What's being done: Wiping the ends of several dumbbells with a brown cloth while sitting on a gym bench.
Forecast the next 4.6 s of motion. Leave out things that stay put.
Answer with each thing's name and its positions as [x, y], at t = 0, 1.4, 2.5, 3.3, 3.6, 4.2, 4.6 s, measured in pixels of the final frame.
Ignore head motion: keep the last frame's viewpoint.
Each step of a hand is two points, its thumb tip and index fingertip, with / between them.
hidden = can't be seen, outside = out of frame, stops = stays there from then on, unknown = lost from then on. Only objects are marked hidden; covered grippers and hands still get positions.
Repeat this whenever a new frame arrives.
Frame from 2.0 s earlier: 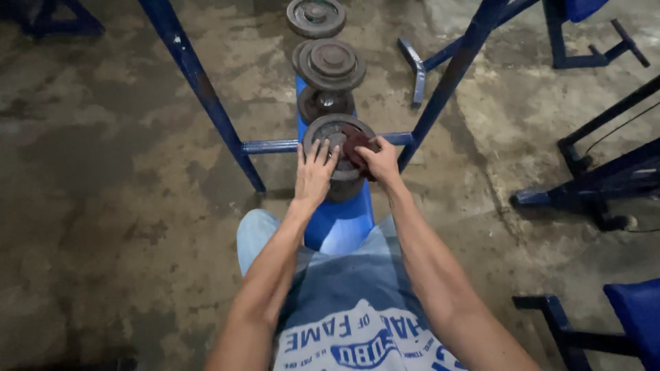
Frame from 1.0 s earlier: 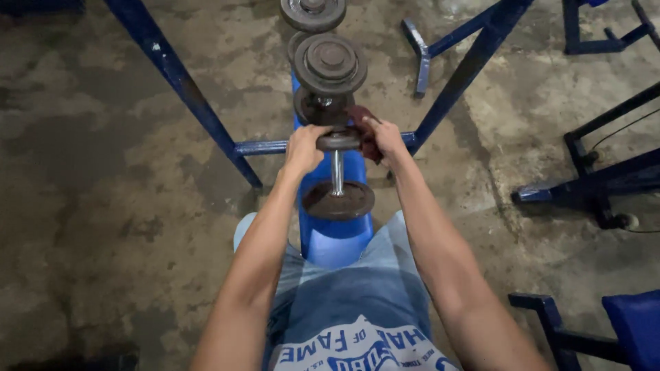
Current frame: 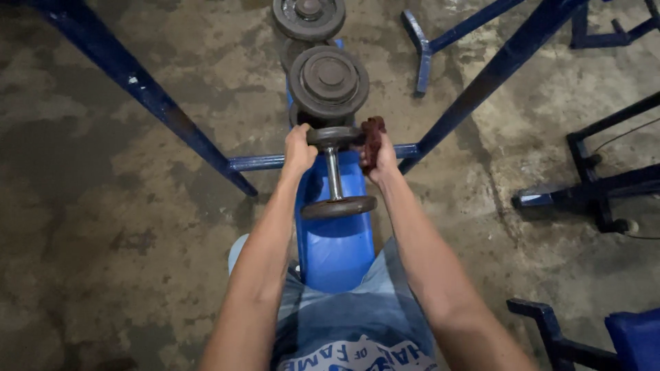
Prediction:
dark gray dumbbell: [334, 173] [336, 162] [329, 191] [335, 197] [336, 199] [332, 200] [338, 201]
brown cloth: [371, 142] [384, 170] [377, 163] [356, 191] [344, 165] [348, 182] [357, 184]
left hand: [311, 144]/[311, 130] [314, 173]/[317, 187] [304, 150]/[304, 158] [314, 162]/[309, 157] [320, 167]/[312, 154] [313, 167]/[305, 153] [323, 167]/[313, 154]
right hand: [379, 127]/[366, 130] [397, 166]/[377, 165] [388, 151]/[372, 152] [356, 198]/[374, 188] [348, 170]/[357, 160] [357, 190]/[365, 181] [364, 192]/[372, 187]

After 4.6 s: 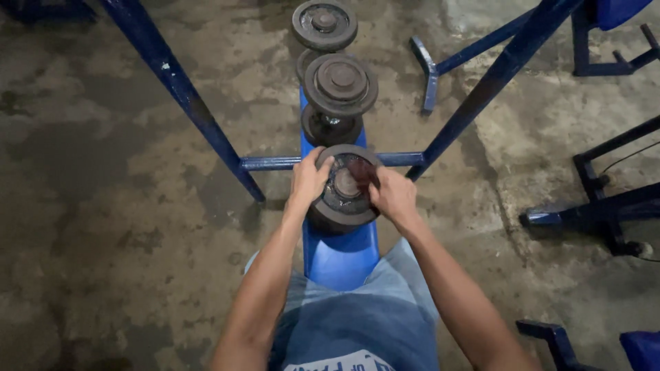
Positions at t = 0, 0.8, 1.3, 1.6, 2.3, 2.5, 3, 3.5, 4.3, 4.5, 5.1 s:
brown cloth: [363, 173] [358, 165] [370, 168] [340, 154] [351, 197] [360, 186] [345, 153] [366, 170] [365, 200] [367, 187] [332, 163]
left hand: [332, 156]/[323, 145] [327, 155]/[320, 146] [330, 159]/[322, 146] [326, 155]/[315, 145] [326, 156]/[317, 154] [323, 159]/[315, 152] [330, 154]/[321, 148] [326, 161]/[317, 154] [337, 160]/[327, 149] [338, 165]/[335, 156] [318, 164]/[304, 157]
right hand: [369, 180]/[376, 176] [369, 175]/[375, 169] [368, 172]/[376, 168] [345, 152]/[351, 148] [360, 209]/[368, 206] [368, 193]/[378, 193] [351, 153]/[360, 148] [379, 178]/[384, 170] [373, 212]/[377, 203] [376, 191]/[382, 185] [342, 159]/[346, 151]

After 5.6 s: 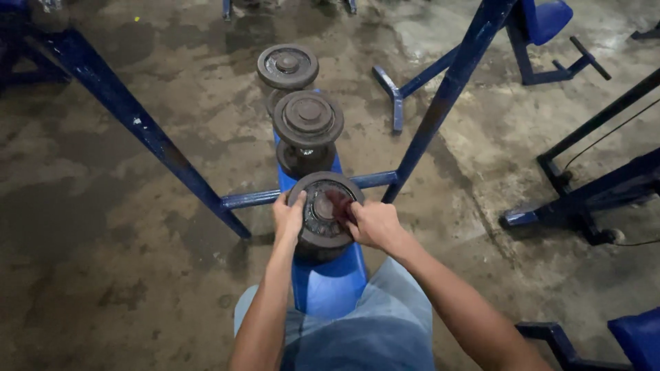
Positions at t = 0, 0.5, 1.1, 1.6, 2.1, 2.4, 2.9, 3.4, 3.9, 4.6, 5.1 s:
brown cloth: [341, 207] [339, 207] [336, 193] [292, 187] [352, 199] [335, 225] [336, 234] [334, 223] [353, 195] [344, 193] [323, 232]
left hand: [303, 191]/[298, 188] [307, 193]/[298, 185] [309, 195]/[297, 184] [303, 195]/[292, 184] [303, 194]/[294, 188] [304, 199]/[295, 195] [308, 203]/[303, 193] stops
right hand: [349, 224]/[357, 212] [349, 220]/[355, 210] [342, 197]/[348, 189] [299, 190]/[304, 182] [358, 202]/[365, 195] [339, 229]/[350, 226] [341, 235]/[349, 232] [335, 236]/[346, 231] [358, 198]/[367, 195] [343, 204]/[359, 192] [328, 250]/[337, 242]

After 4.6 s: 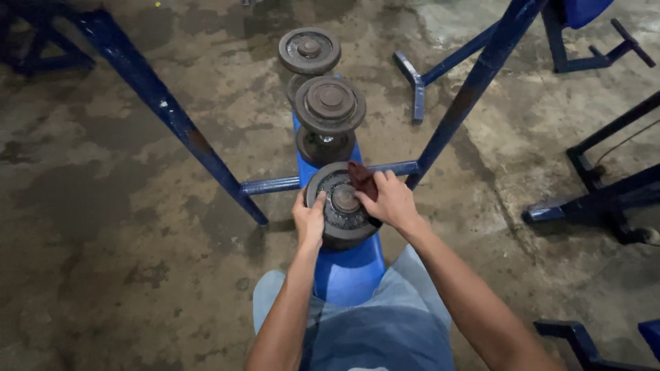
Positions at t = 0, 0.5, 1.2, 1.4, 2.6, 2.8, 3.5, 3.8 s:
brown cloth: [362, 180] [339, 219] [353, 175] [363, 207] [317, 181] [348, 182] [326, 164] [375, 210]
left hand: [323, 192]/[314, 183] [324, 194]/[311, 183] [309, 190]/[311, 184] [310, 193]/[311, 187] [300, 193]/[311, 185] [310, 192]/[313, 185] [301, 192]/[309, 185] [311, 192]/[315, 186]
right hand: [361, 191]/[378, 180] [344, 238]/[353, 230] [361, 183]/[367, 175] [368, 223]/[372, 216] [320, 188]/[324, 183] [350, 181]/[351, 177] [335, 173]/[338, 167] [379, 216]/[388, 212]

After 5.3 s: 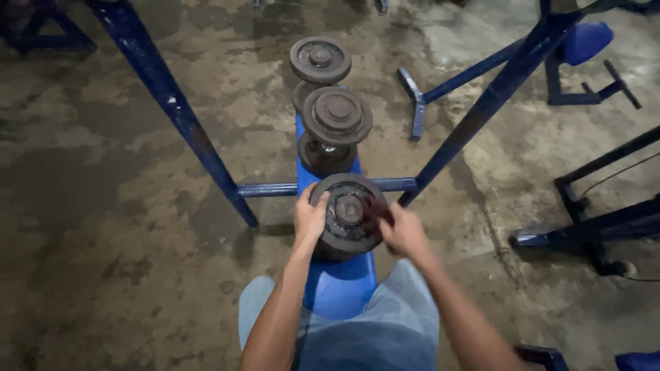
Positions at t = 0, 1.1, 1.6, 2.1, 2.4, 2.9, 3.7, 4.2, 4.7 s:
dark gray dumbbell: [348, 216] [345, 217] [345, 212] [350, 217] [347, 217] [345, 214] [343, 204] [342, 213] [349, 213]
brown cloth: [375, 212] [338, 174] [317, 183] [376, 227] [376, 208] [366, 189] [322, 196] [331, 168] [360, 224]
left hand: [326, 193]/[317, 183] [325, 194]/[315, 182] [296, 192]/[310, 203] [336, 189]/[320, 169] [333, 190]/[326, 180] [329, 192]/[326, 186] [302, 184]/[316, 187] [299, 188]/[313, 193] [314, 185]/[322, 189]
right hand: [378, 218]/[388, 214] [340, 176]/[343, 171] [324, 187]/[329, 179] [379, 233]/[387, 229] [379, 211]/[387, 209] [373, 195]/[380, 188] [315, 212]/[321, 205] [331, 167]/[337, 163] [357, 232]/[361, 226]

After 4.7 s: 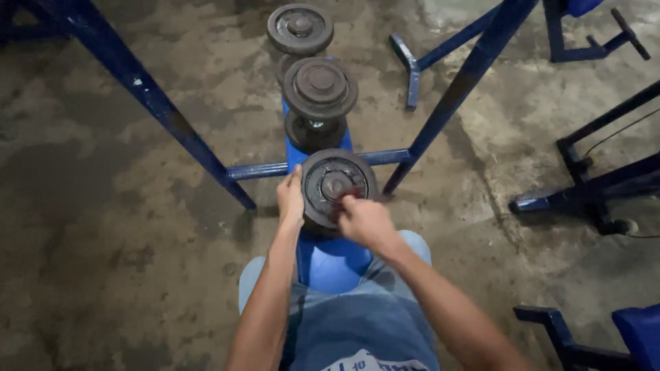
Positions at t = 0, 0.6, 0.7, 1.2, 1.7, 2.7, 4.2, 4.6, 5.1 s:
brown cloth: [345, 202] [346, 164] [358, 186] [320, 157] [330, 206] [340, 182] [342, 175] [336, 172] [341, 184]
left hand: [298, 165]/[308, 168] [300, 167]/[308, 169] [301, 167]/[309, 169] [297, 168]/[306, 168] [300, 169]/[308, 170] [318, 170]/[310, 162] [328, 165]/[324, 156] [318, 147]/[316, 150] [324, 164]/[314, 149]
right hand: [343, 210]/[347, 204] [350, 167]/[355, 162] [362, 190]/[366, 184] [324, 160]/[329, 154] [329, 211]/[332, 205] [349, 167]/[357, 166] [351, 158]/[347, 161] [366, 164]/[356, 163] [383, 164]/[379, 165]

